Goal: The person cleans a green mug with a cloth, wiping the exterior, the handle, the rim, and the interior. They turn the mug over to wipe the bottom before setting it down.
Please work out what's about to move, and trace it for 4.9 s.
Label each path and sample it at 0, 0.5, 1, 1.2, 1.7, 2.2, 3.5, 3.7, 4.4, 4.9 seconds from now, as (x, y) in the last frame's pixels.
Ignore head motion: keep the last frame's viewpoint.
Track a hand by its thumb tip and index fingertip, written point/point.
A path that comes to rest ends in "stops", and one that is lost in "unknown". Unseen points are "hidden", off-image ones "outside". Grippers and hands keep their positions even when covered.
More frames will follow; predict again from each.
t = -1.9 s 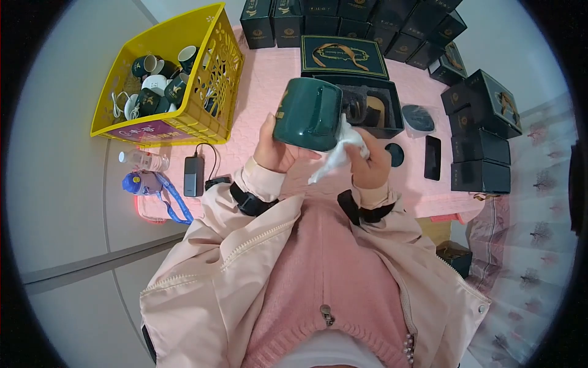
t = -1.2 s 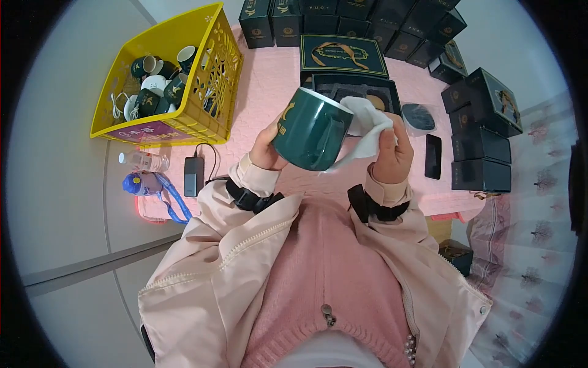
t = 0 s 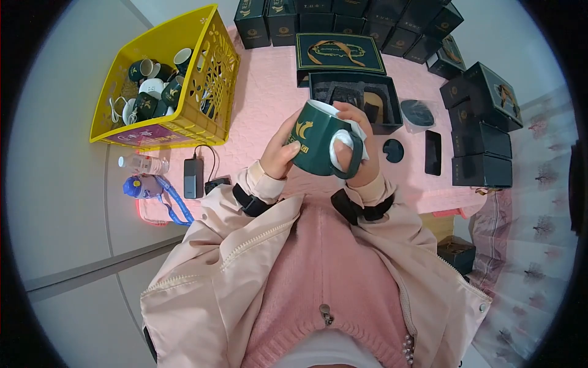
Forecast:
green mug with gold logo: (319, 137) (320, 140) (318, 141) (318, 141) (318, 142) (316, 140) (315, 142) (314, 143) (310, 142) (311, 152)
right hand: (336, 144)/(342, 116) (345, 145)/(346, 111) (335, 143)/(341, 108) (338, 143)/(340, 111) (333, 142)/(339, 111) (331, 149)/(336, 120) (330, 151)/(338, 122) (329, 150)/(336, 123) (328, 150)/(332, 121) (345, 150)/(334, 133)

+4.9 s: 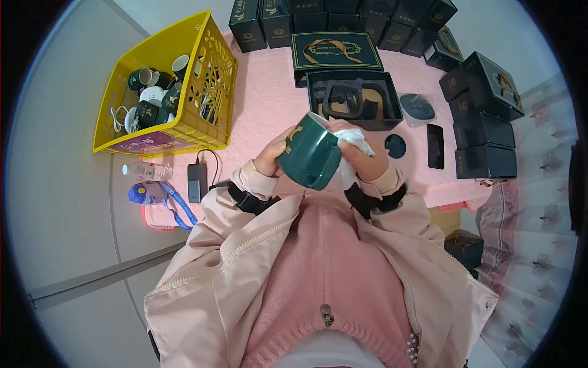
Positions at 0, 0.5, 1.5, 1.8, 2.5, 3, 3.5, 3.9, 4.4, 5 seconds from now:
green mug with gold logo: (310, 152) (315, 153) (324, 147) (318, 145) (317, 135) (311, 136) (316, 135) (305, 136) (318, 133) (302, 135)
white cloth: (354, 144) (346, 133) (342, 129) (336, 127) (342, 123) (321, 126) (356, 152) (321, 120) (359, 143) (321, 130)
left hand: (286, 141)/(311, 125) (310, 160)/(317, 121) (312, 141)/(315, 120) (302, 133)/(308, 119) (297, 127)/(299, 114) (291, 129)/(300, 114) (269, 115)/(317, 121) (271, 118)/(299, 116) (285, 115)/(319, 121) (274, 108)/(293, 123)
right hand: (342, 147)/(330, 131) (331, 131)/(326, 133) (334, 124)/(334, 124) (344, 120)/(343, 108) (344, 117)/(347, 108) (324, 128)/(327, 101) (347, 125)/(336, 109) (322, 140)/(321, 110) (338, 133)/(332, 107) (326, 134)/(321, 108)

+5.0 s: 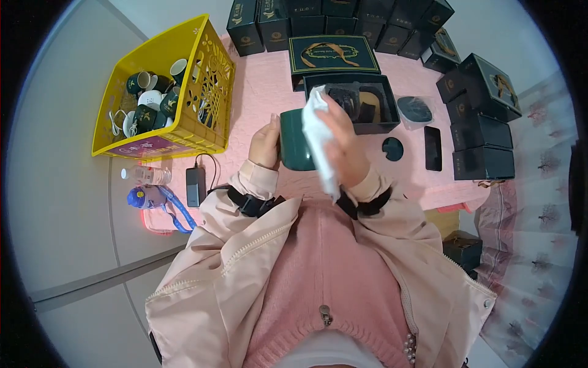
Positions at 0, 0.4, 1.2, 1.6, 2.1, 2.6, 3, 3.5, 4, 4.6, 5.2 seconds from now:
green mug with gold logo: (300, 140) (302, 139) (295, 138) (297, 140) (321, 162) (311, 151) (313, 155) (318, 147) (312, 150) (317, 114) (298, 130)
white cloth: (318, 135) (325, 133) (309, 149) (313, 154) (366, 147) (332, 158) (337, 152) (346, 142) (321, 137) (284, 116) (316, 119)
left hand: (271, 113)/(290, 128) (268, 119)/(285, 136) (275, 121)/(289, 136) (266, 122)/(282, 138) (283, 131)/(306, 129) (286, 125)/(297, 137) (287, 129)/(294, 144) (302, 132)/(319, 134) (294, 127)/(317, 130) (279, 123)/(295, 119) (272, 113)/(297, 111)
right hand: (323, 139)/(318, 114) (331, 134)/(326, 121) (314, 149)/(317, 145) (320, 145)/(325, 135) (319, 149)/(318, 121) (328, 137)/(327, 119) (334, 128)/(330, 117) (357, 110)/(344, 108) (338, 120)/(333, 102) (297, 160)/(284, 138) (327, 138)/(321, 117)

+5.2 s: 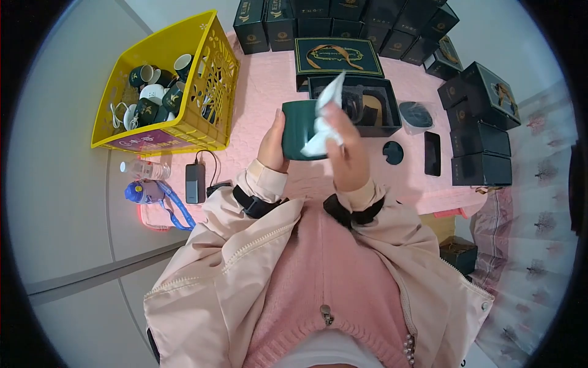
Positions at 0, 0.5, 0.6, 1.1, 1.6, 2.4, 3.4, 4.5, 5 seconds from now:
green mug with gold logo: (304, 130) (305, 142) (305, 142) (307, 127) (306, 147) (296, 116) (296, 126) (313, 148) (285, 181)
white cloth: (325, 119) (329, 106) (333, 111) (289, 122) (343, 125) (331, 124) (351, 109) stops
left hand: (279, 111)/(304, 110) (265, 114)/(303, 111) (269, 115)/(306, 112) (260, 119)/(289, 110) (272, 119)/(303, 120) (256, 112)/(279, 99) (281, 116)/(307, 115) (296, 139)/(307, 120) (241, 210)/(290, 128)
right hand: (334, 138)/(330, 117) (344, 129)/(338, 108) (346, 125)/(339, 106) (308, 158)/(291, 142) (344, 125)/(339, 111) (332, 131)/(325, 121) (365, 116)/(362, 104) (367, 124)/(364, 108) (362, 124)/(363, 107)

